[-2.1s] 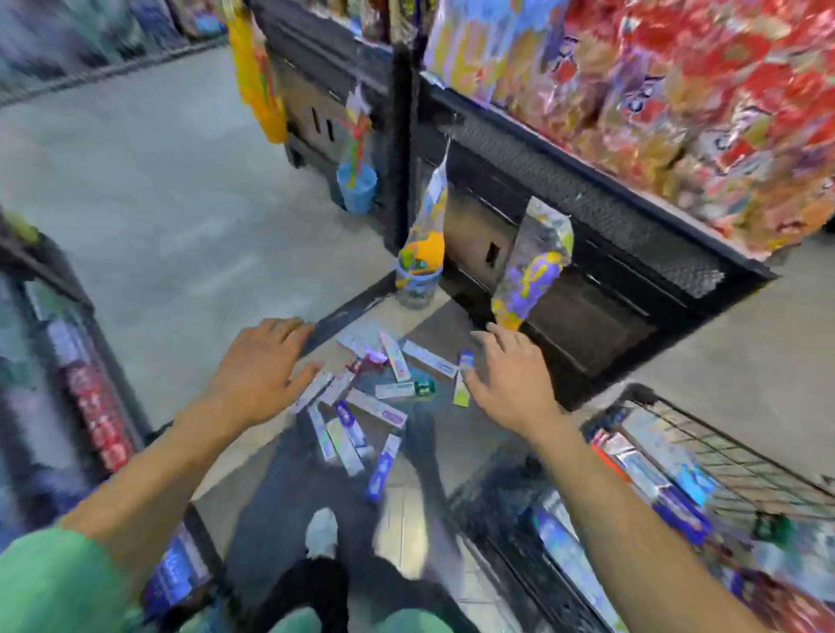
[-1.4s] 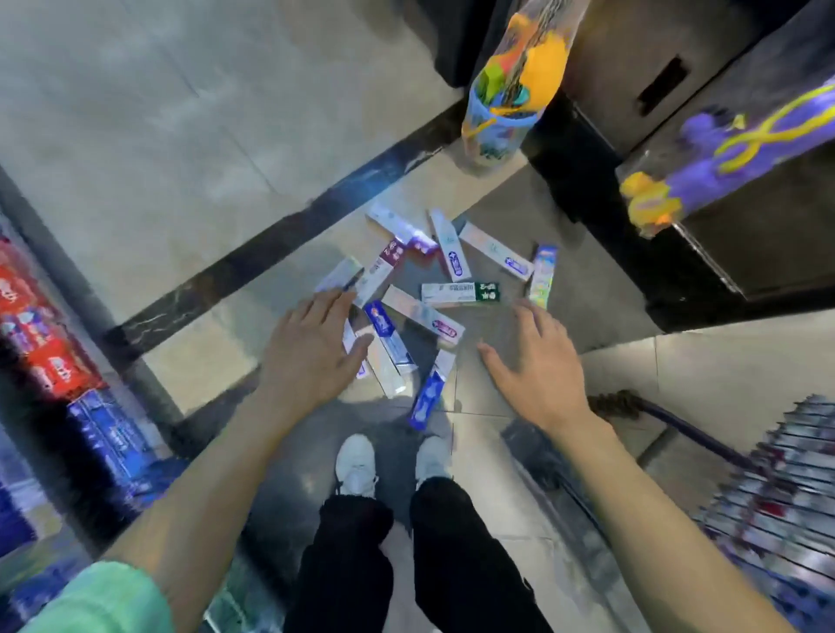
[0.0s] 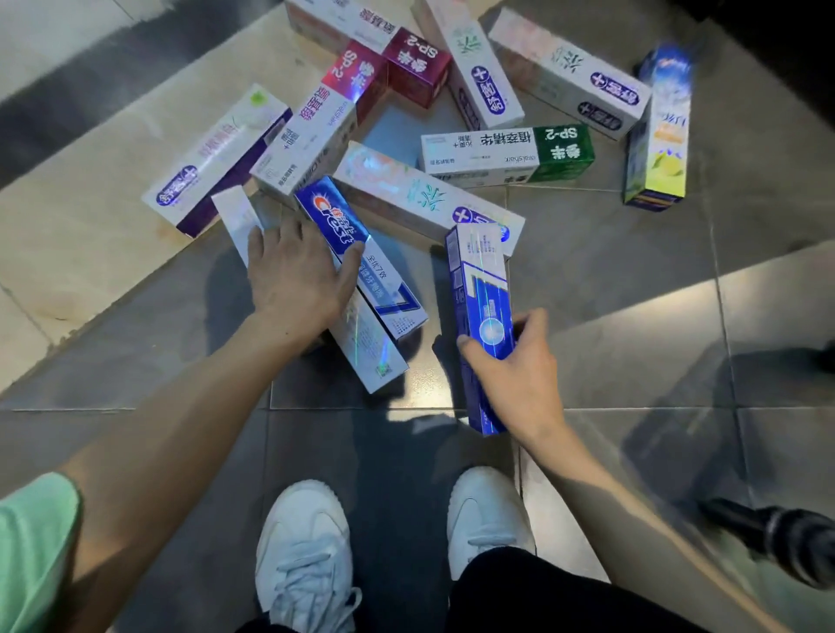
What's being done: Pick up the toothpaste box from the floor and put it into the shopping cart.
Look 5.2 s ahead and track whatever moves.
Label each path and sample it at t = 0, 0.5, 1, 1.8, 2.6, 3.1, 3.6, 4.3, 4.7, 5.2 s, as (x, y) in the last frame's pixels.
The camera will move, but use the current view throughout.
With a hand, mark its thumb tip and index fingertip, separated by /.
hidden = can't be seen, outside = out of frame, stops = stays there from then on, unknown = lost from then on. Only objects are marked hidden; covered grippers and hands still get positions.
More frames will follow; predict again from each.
blue toothpaste box with white end and a 7: (481, 326) (497, 296) (505, 212) hidden hidden hidden hidden hidden hidden hidden
blue and silver Crest toothpaste box: (363, 258) (375, 244) (346, 191) hidden hidden hidden hidden hidden hidden hidden
left hand: (355, 245)/(304, 239) (395, 220)/(318, 210) (379, 181)/(332, 159) unknown
right hand: (461, 337)/(503, 332) (471, 309)/(515, 291) (474, 236)/(527, 214) unknown

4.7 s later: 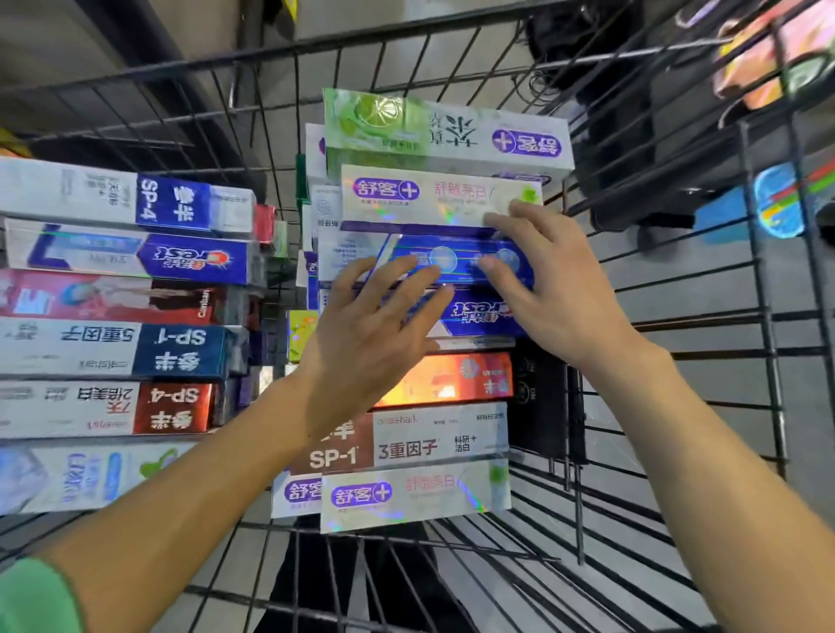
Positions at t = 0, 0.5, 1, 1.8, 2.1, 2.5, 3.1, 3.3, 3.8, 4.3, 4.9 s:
white toothpaste box with yellow flower pattern: (24, 480) (24, 480) (24, 480) (24, 480) (24, 480) (29, 479) outside outside hidden hidden (451, 608)
left hand: (432, 329)/(431, 280) outside outside outside outside outside outside outside unknown
right hand: (488, 256)/(494, 217) (200, 246)/(237, 191) outside outside outside (3, 486)/(20, 459) outside outside unknown

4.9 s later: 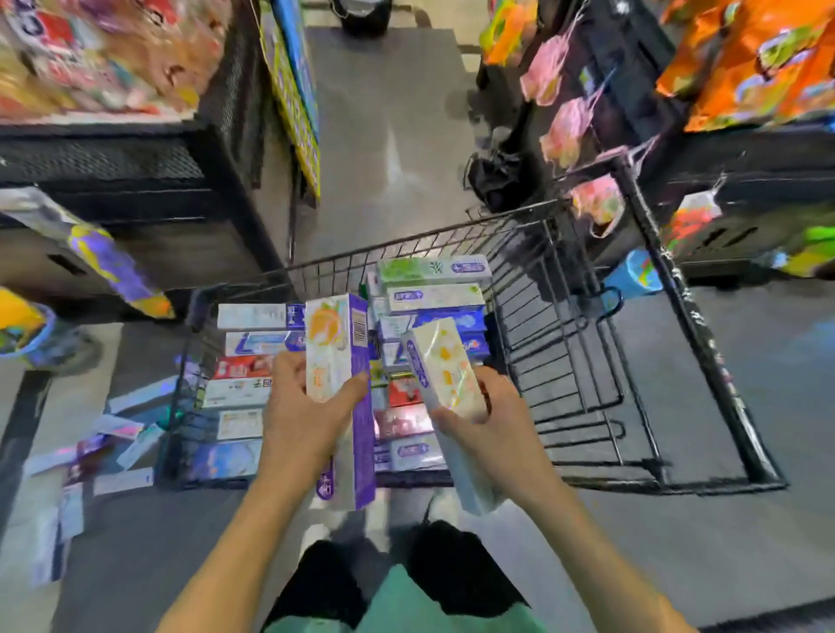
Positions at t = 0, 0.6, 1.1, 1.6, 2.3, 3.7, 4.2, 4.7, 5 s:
white and purple toothpaste box with orange fruit picture: (339, 399) (337, 395) (393, 408) (446, 414) (436, 411) stops
white toothpaste box with yellow flower pattern: (457, 411) (442, 390) (448, 379) (429, 384) stops
white and purple toothpaste box with green leaf mark: (48, 544) (48, 544) (48, 544) (48, 544) (48, 544) (48, 544) (48, 544) (44, 544) (32, 557)
left hand: (367, 376)/(325, 360) (355, 381)/(345, 358) (408, 417)/(393, 383) (455, 434)/(460, 393) (162, 392)/(125, 357) outside (25, 546)/(5, 548) (55, 542)/(39, 552) (31, 542)/(15, 563)
right hand: (432, 416)/(448, 381) (442, 411)/(436, 376) (458, 378)/(463, 354) (498, 360)/(502, 338) (282, 349)/(302, 313) outside (44, 499)/(50, 470) (67, 498)/(77, 474) (45, 506)/(74, 485)

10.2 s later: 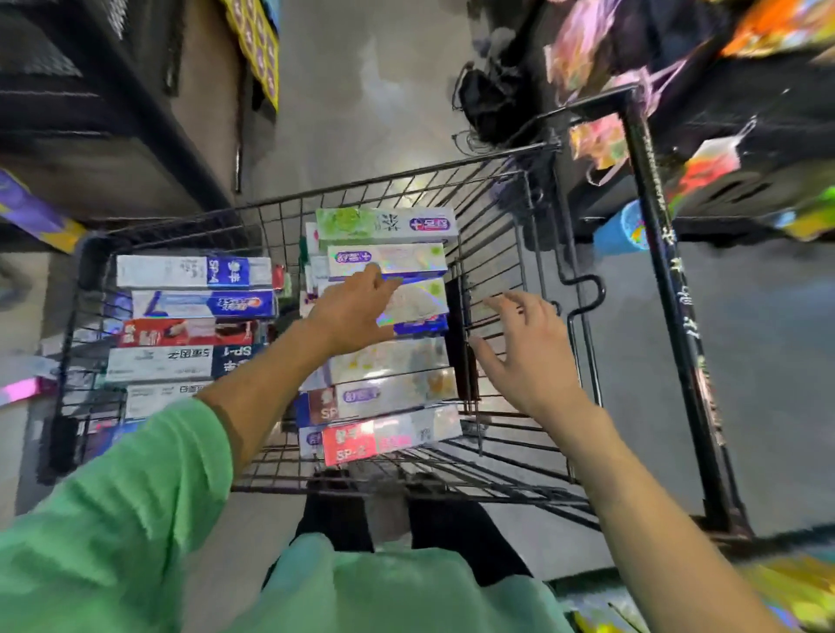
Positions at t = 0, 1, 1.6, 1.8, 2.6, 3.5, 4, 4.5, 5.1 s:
white and purple toothpaste box with green leaf mark: (385, 303) (402, 283) stops
white and pink tea toothpaste box: (70, 426) (70, 426) (70, 426) (70, 426) (70, 426) (70, 426) (72, 427) outside hidden
white and green SP-2 toothpaste box: (90, 381) (90, 381) (90, 381) (90, 381) (90, 381) (90, 381) (106, 387) outside outside
left hand: (396, 329)/(396, 274) (151, 358)/(112, 318) outside outside outside (56, 411)/(47, 393) (87, 435)/(79, 413) outside unknown
right hand: (476, 335)/(491, 308) (265, 322)/(283, 281) outside outside outside (85, 396)/(97, 368) (103, 399)/(118, 378) outside/(6, 374) outside

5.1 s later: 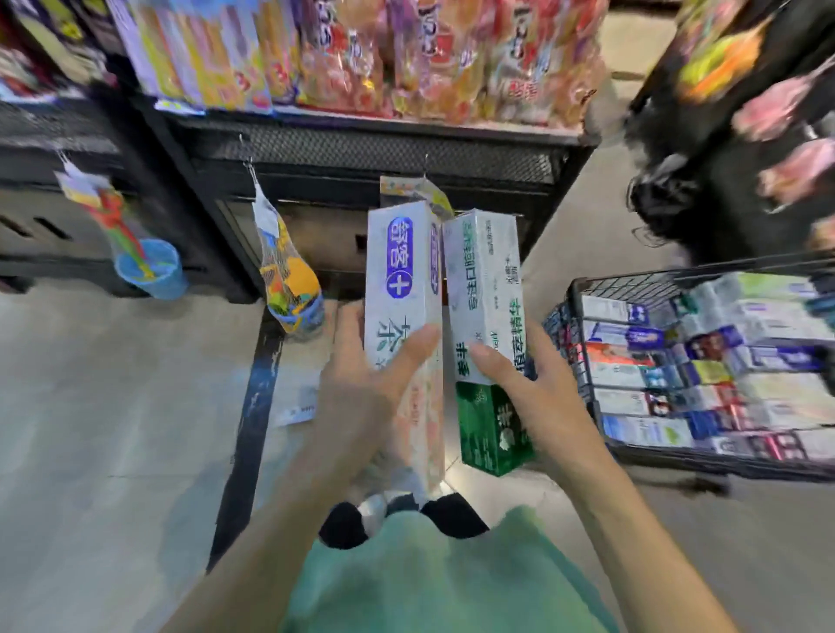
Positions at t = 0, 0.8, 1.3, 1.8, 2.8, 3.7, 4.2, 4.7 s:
white and pink tea toothpaste box: (403, 346) outside outside outside outside outside outside outside
white and green SP-2 toothpaste box: (489, 339) outside outside outside (820, 349) (816, 349) (834, 350) (834, 350)
left hand: (436, 328)/(397, 304) outside outside outside/(834, 324) outside (812, 394)/(804, 361) (821, 388)/(792, 353) (758, 384)/(701, 355)
right hand: (471, 347)/(482, 309) outside outside outside (826, 381)/(802, 347) outside/(811, 332) outside/(822, 336) (810, 356)/(776, 319)

